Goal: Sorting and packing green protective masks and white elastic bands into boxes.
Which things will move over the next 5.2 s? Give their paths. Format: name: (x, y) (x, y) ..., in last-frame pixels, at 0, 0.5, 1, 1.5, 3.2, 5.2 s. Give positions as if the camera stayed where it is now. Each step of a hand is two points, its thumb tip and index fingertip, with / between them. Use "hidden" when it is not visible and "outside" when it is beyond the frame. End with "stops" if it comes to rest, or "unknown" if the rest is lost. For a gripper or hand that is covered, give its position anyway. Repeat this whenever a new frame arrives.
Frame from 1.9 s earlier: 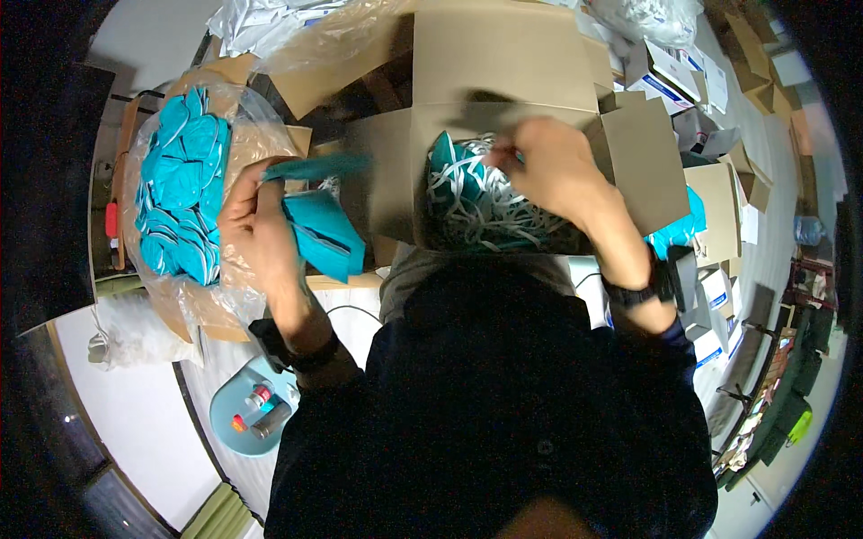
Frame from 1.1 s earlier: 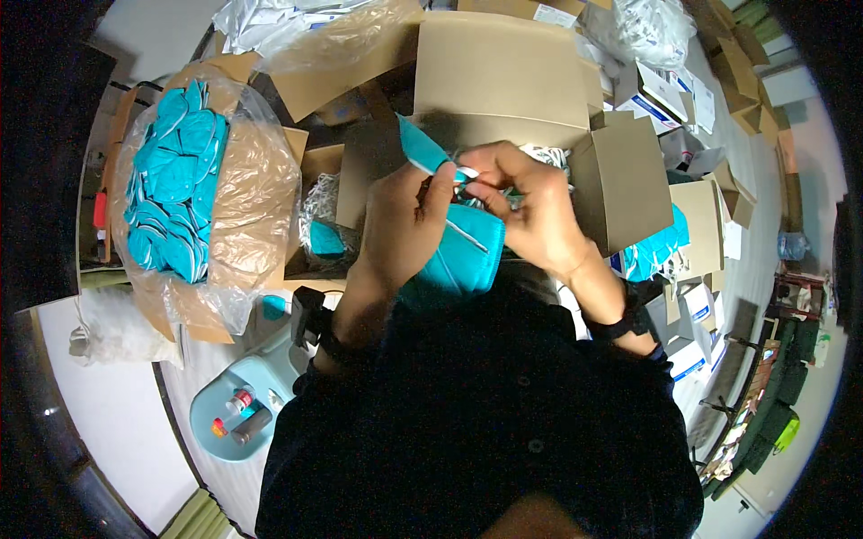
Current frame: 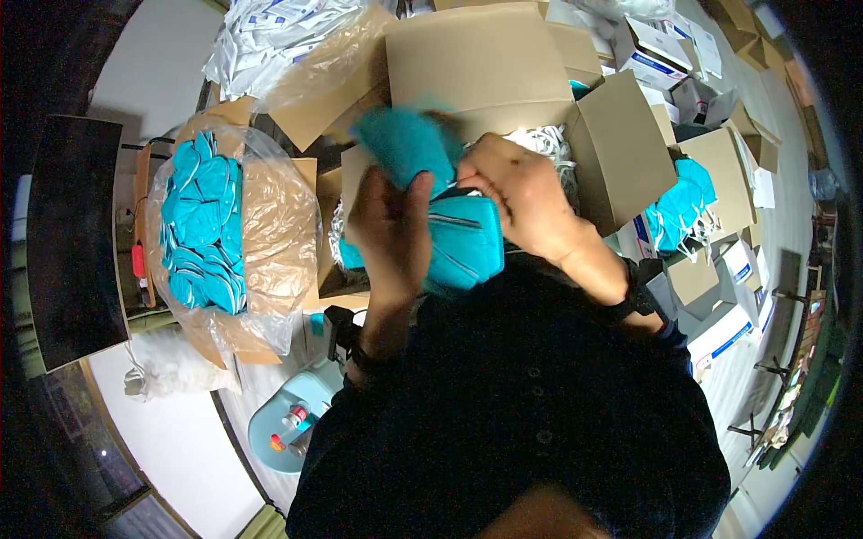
stack of teal masks: (462, 243) (410, 281) (464, 248) (415, 239) (384, 274) (444, 293)
teal folded mask: (407, 146) (475, 173) (448, 129) (372, 117) hidden hidden
teal folded mask: hidden hidden hidden hidden (489, 146) (397, 178)
left hand: (418, 173)/(409, 174) (418, 187)/(417, 177) (442, 176)/(430, 187) (364, 175)/(365, 185) (360, 208)/(360, 205) (410, 193)/(433, 219)
right hand: (478, 170)/(478, 162) (493, 150)/(484, 124) (464, 162)/(470, 142) (480, 139)/(468, 101) (515, 116)/(511, 109) (542, 108)/(535, 100)

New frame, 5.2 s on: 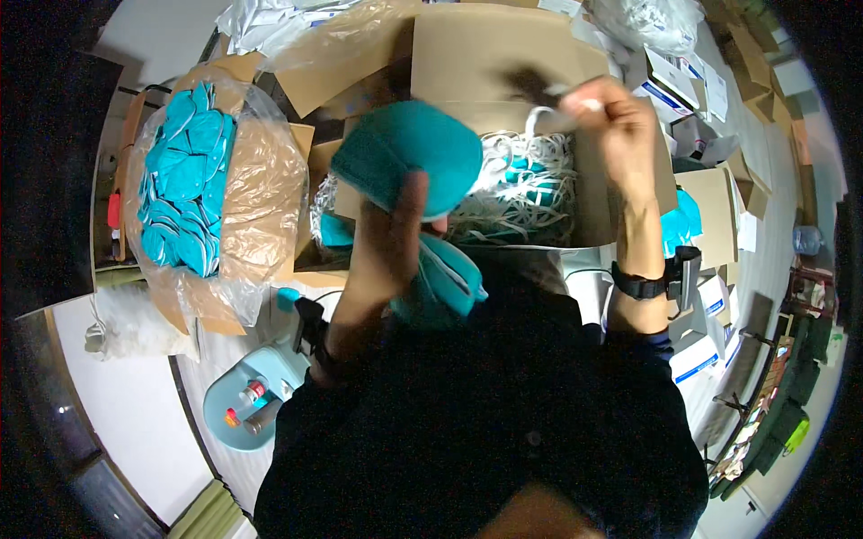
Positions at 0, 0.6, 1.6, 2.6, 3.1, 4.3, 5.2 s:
stack of teal masks: (440, 280) (455, 262) (417, 253) (283, 219) (358, 216) (469, 249) (412, 230)
teal folded mask: (409, 155) (491, 135) (427, 122) (223, 118) hidden hidden hidden
teal folded mask: hidden hidden hidden (510, 177) (528, 170) (499, 153) (380, 106)
left hand: (422, 171)/(436, 203) (473, 164)/(458, 170) (401, 159)/(391, 177) (224, 159)/(222, 161) (315, 153)/(317, 167) (482, 181)/(469, 177) (355, 148)/(353, 176)
right hand: (560, 113)/(555, 104) (514, 108)/(514, 105) (476, 149)/(481, 131) (546, 147)/(549, 146) (538, 157)/(542, 153) (531, 122)/(526, 107) (526, 139)/(523, 119)

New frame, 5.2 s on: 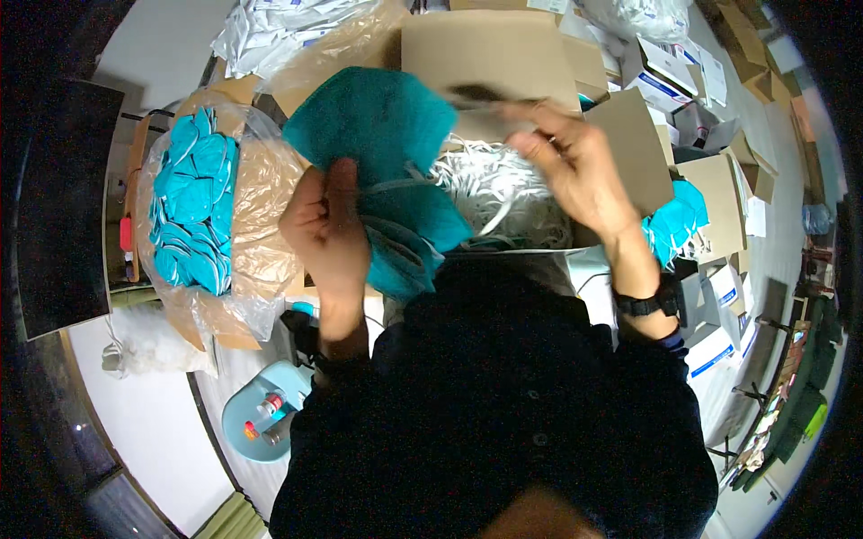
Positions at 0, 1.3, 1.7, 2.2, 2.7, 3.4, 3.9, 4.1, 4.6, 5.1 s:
stack of teal masks: (409, 240) (431, 286) (463, 254) (424, 234) (447, 243) (300, 231) (345, 241) (347, 242) (418, 251) (446, 249)
teal folded mask: (371, 124) (500, 137) (459, 129) (399, 117) (421, 116) (274, 145) hidden hidden hidden hidden
teal folded mask: hidden hidden hidden hidden hidden hidden (449, 185) (450, 184) (449, 146) (461, 110)
left hand: (350, 166)/(351, 192) (447, 199)/(443, 186) (451, 177)/(442, 183) (386, 172)/(377, 184) (406, 169)/(401, 178) (242, 186)/(243, 178) (293, 182)/(304, 177) (306, 180)/(320, 197) (416, 184)/(393, 148) (450, 179)/(428, 181)
right hand: (515, 145)/(512, 126) (518, 109)/(516, 106) (473, 158)/(486, 147) (509, 126)/(507, 111) (437, 168)/(442, 154) (515, 162)/(514, 153) (469, 174)/(460, 165) (470, 180)/(457, 169) (496, 137)/(485, 112) (520, 110)/(519, 86)

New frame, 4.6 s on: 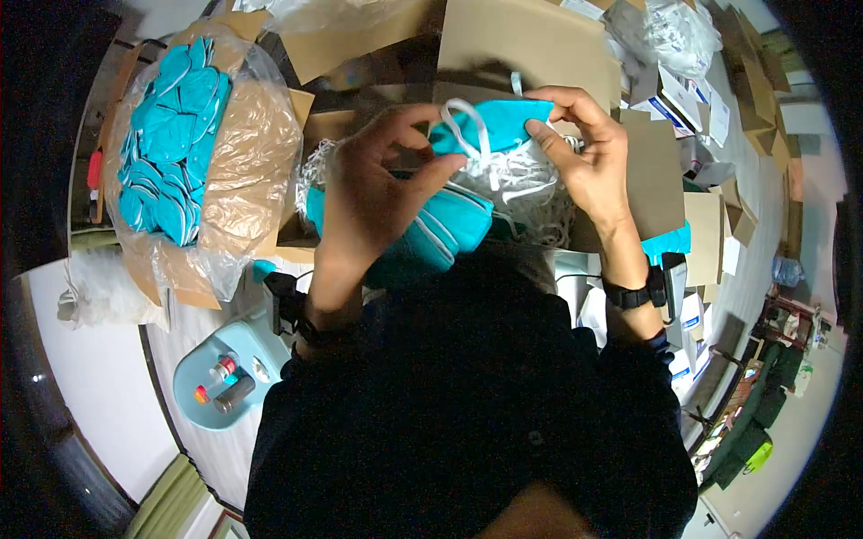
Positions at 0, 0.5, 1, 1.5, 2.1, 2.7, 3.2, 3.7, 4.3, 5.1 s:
stack of teal masks: (438, 232) (459, 233) (483, 222) (419, 246) (450, 246) (499, 241) (465, 220) (246, 162) (422, 105) (162, 158)
teal folded mask: (491, 127) (508, 92) (446, 93) (437, 98) (446, 88) (502, 145) (489, 147) hidden hidden hidden
left hand: (450, 158)/(433, 113) (478, 161)/(452, 157) (502, 141)/(473, 99) (428, 138)/(441, 132) (470, 139)/(465, 134) (523, 161)/(525, 102) (470, 141)/(462, 131) (208, 139)/(203, 128) (387, 19)/(385, 18) (179, 174)/(155, 181)
right hand: (537, 129)/(536, 102) (572, 110)/(576, 88) (497, 143)/(509, 139) (511, 137)/(498, 112) (514, 139)/(504, 109) (511, 141)/(503, 126) (526, 179)/(531, 187) (580, 219)/(570, 229) (435, 139)/(508, 13) (549, 145)/(545, 127)

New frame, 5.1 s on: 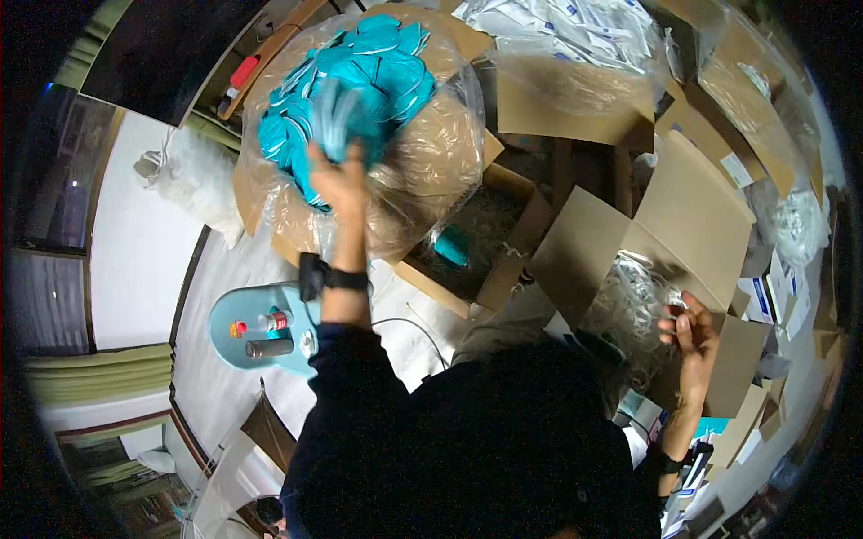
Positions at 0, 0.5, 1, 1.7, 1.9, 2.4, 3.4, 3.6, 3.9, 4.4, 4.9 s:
stack of teal masks: (344, 121) (318, 163) (323, 168) hidden hidden hidden hidden hidden hidden hidden hidden
teal folded mask: hidden hidden hidden (594, 342) (656, 310) (693, 298) (672, 264) (680, 286) (649, 296) (716, 278) (648, 348)
left hand: (354, 148)/(325, 137) (319, 154)/(310, 144) (315, 169)/(313, 156) (464, 106)/(460, 89) (614, 233)/(632, 207) (681, 324)/(679, 310) (639, 288)/(647, 263) (658, 287)/(661, 268) (634, 328)/(644, 290) (675, 304)/(683, 267) (673, 316)/(668, 307)
right hand: (682, 315)/(684, 295) (671, 319)/(675, 305) (631, 326)/(630, 311) (625, 346)/(627, 332) (667, 334)/(667, 320) (709, 334)/(712, 329) (696, 327)/(704, 297) (671, 333)/(678, 314) (721, 321)/(725, 318) (704, 313)/(696, 318) (676, 341)/(686, 333)

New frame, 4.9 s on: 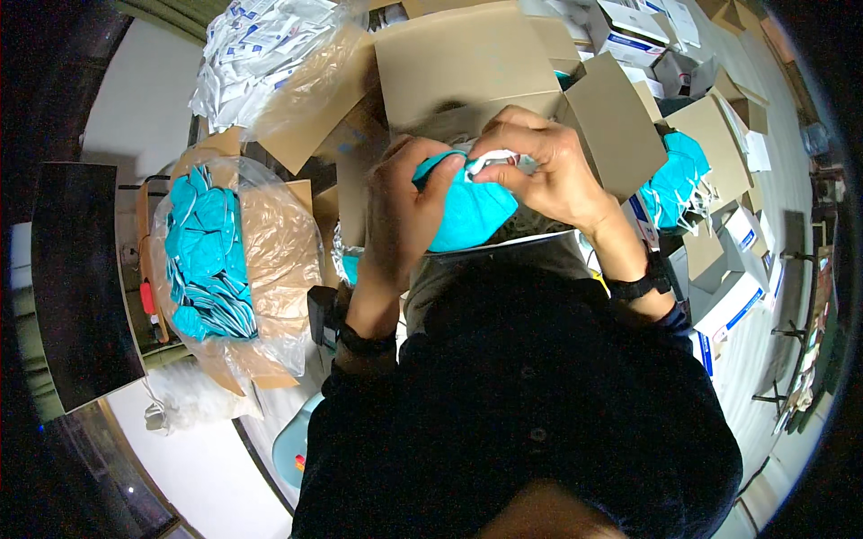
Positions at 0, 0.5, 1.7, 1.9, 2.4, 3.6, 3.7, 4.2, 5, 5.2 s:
teal folded mask: (465, 205) (424, 176) (217, 225) (189, 226) hidden hidden hidden hidden hidden hidden
pair of teal masks with white straps: hidden hidden hidden hidden hidden (535, 219) (535, 219) (549, 188) (470, 116) (434, 105)
left hand: (455, 159)/(447, 158) (392, 138)/(390, 140) (204, 267)/(206, 260) (194, 235)/(180, 236) (474, 276)/(473, 277) (508, 195)/(533, 188) (506, 200)/(533, 197) (513, 186)/(522, 176) (457, 137)/(434, 95) (432, 129)/(402, 93)
right hand: (484, 171)/(480, 156) (509, 155)/(513, 151) (523, 154)/(519, 140) (532, 158)/(531, 132) (501, 200)/(502, 166) (450, 304)/(433, 262) (451, 302)/(432, 264) (465, 287)/(450, 263) (563, 130)/(565, 119) (532, 153)/(524, 144)

